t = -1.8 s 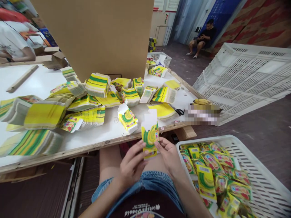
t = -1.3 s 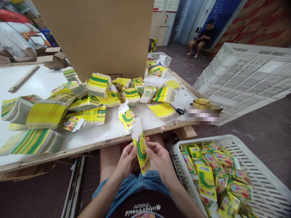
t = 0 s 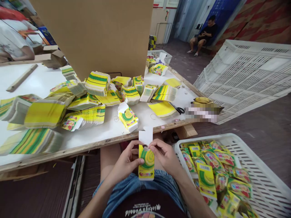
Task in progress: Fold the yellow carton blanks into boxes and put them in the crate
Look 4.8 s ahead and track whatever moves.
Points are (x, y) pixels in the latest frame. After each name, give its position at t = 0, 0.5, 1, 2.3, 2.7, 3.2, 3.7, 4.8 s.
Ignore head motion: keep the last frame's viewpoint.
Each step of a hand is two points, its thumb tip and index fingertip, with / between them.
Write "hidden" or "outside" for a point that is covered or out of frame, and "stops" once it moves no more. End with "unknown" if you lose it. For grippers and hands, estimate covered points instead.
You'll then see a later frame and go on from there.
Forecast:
yellow carton: (128, 116) (128, 116) (128, 116) (155, 138) (153, 149) (154, 148) (157, 159) (157, 161)
left hand: (146, 161)/(142, 143) (145, 156)/(144, 141) (148, 156)/(145, 141) (145, 154)/(147, 144) (150, 152)/(155, 142) (150, 148)/(143, 135) (153, 159)/(149, 140) (155, 157)/(153, 143)
right hand: (151, 147)/(149, 149) (148, 150)/(146, 141) (151, 146)/(148, 139) (159, 143)/(159, 139) (155, 149)/(153, 146) (155, 150)/(157, 145) (159, 148)/(156, 148) (157, 147)/(153, 140)

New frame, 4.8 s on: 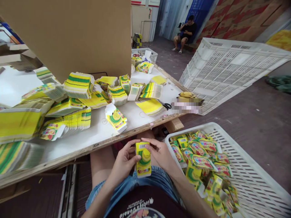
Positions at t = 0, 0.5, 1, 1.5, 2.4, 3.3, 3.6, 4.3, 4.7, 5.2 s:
yellow carton: (143, 159) (207, 135) hidden hidden hidden hidden hidden hidden hidden hidden
yellow carton: (116, 117) (116, 117) (116, 117) (116, 117) (133, 150) (136, 155) (138, 162) (137, 159) (173, 156) hidden
left hand: (143, 156)/(141, 142) (139, 144)/(137, 132) (126, 137)/(123, 128) (122, 131)/(119, 120) (130, 151)/(135, 140) (133, 156)/(131, 142) (136, 161)/(133, 141) (137, 155)/(135, 142) (137, 142)/(133, 130) (119, 135)/(123, 130)
right hand: (145, 145)/(141, 138) (202, 132)/(203, 128) (198, 139)/(202, 135) (182, 138)/(181, 134) (140, 151)/(140, 147) (141, 152)/(139, 140) (142, 149)/(141, 152) (141, 151)/(139, 143) (168, 142)/(166, 139) (145, 140)/(142, 141)

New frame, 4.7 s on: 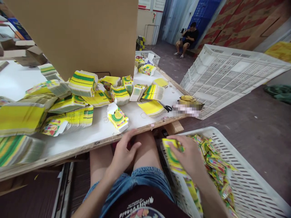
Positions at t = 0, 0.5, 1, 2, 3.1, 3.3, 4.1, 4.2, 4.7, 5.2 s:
yellow carton: (118, 116) (118, 118) (135, 148) (139, 160) (144, 159) (176, 148) hidden hidden hidden hidden
yellow carton: hidden hidden (117, 117) (117, 117) (117, 117) (117, 117) (117, 118) (122, 122) (130, 147) (131, 146)
left hand: (138, 141)/(135, 129) (121, 134)/(125, 129) (130, 146)/(135, 137) (138, 158)/(137, 147) (145, 155)/(143, 142) (134, 140)/(132, 128) (118, 135)/(122, 129) (120, 144)/(125, 136) (124, 146)/(131, 136) (130, 144)/(131, 140)
right hand: (169, 143)/(167, 140) (147, 140)/(144, 141) (142, 148)/(143, 146) (144, 148)/(142, 145) (146, 146)/(144, 141) (171, 142)/(169, 139) (139, 141)/(136, 144) (142, 139)/(137, 140) (137, 146)/(137, 143) (135, 148)/(137, 151)

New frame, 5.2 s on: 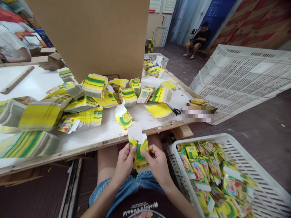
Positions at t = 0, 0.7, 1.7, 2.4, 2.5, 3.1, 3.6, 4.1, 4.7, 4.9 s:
yellow carton: (139, 148) (143, 162) (147, 163) hidden hidden hidden hidden hidden hidden hidden
yellow carton: (124, 118) (124, 118) (124, 118) (124, 118) (123, 119) (132, 146) (134, 143) (137, 161) stops
left hand: (137, 146)/(138, 141) (141, 162)/(138, 145) (147, 158)/(145, 145) (127, 131)/(130, 128) (124, 135)/(128, 130) (130, 148)/(138, 138) (134, 145)/(131, 137) (138, 158)/(136, 146) (139, 156)/(140, 145) (139, 156)/(138, 143)
right hand: (142, 150)/(144, 154) (148, 149)/(147, 151) (149, 146)/(147, 146) (160, 147)/(157, 149) (151, 142)/(147, 145) (141, 147)/(141, 145) (139, 149)/(141, 151) (143, 149)/(142, 152) (142, 152)/(140, 144) (141, 152)/(140, 144)

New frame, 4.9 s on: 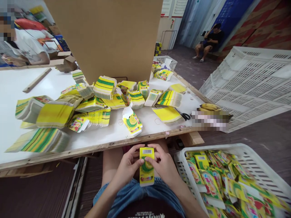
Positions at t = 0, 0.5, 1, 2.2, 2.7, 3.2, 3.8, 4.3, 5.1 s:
yellow carton: (147, 166) (213, 173) hidden hidden hidden hidden hidden hidden hidden
yellow carton: (132, 121) (131, 120) (134, 126) (153, 142) (148, 146) (146, 149) (148, 147) (149, 150) (150, 158)
left hand: (147, 161)/(146, 147) (143, 139)/(140, 125) (134, 148)/(139, 141) (133, 136)/(135, 129) (143, 145)/(147, 142) (141, 145)/(150, 146) (144, 145)/(147, 145) (144, 155)/(138, 138) (148, 160)/(147, 145)
right hand: (148, 156)/(148, 148) (203, 155)/(202, 150) (154, 143)/(150, 142) (162, 147)/(160, 146) (146, 154)/(144, 151) (149, 151)/(144, 148) (149, 153)/(145, 158) (153, 152)/(152, 138) (156, 150)/(151, 146)

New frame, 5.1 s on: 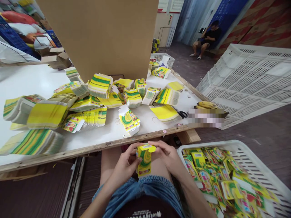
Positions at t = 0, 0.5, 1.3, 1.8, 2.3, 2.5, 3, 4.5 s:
yellow carton: (145, 160) (150, 169) hidden hidden hidden hidden hidden hidden
yellow carton: (129, 119) (129, 119) (127, 121) (144, 149) (144, 148) (147, 154) (146, 175) (196, 161)
left hand: (144, 160)/(144, 145) (150, 163)/(149, 147) (121, 135)/(129, 128) (140, 152)/(146, 143) (143, 149)/(140, 143) (144, 155)/(137, 140) (144, 170)/(146, 156) (138, 136)/(135, 125)
right hand: (152, 150)/(148, 146) (152, 150)/(151, 150) (160, 148)/(156, 148) (152, 154)/(152, 151) (149, 155)/(150, 159) (151, 156)/(152, 145) (153, 157)/(150, 164) (187, 158)/(187, 153)

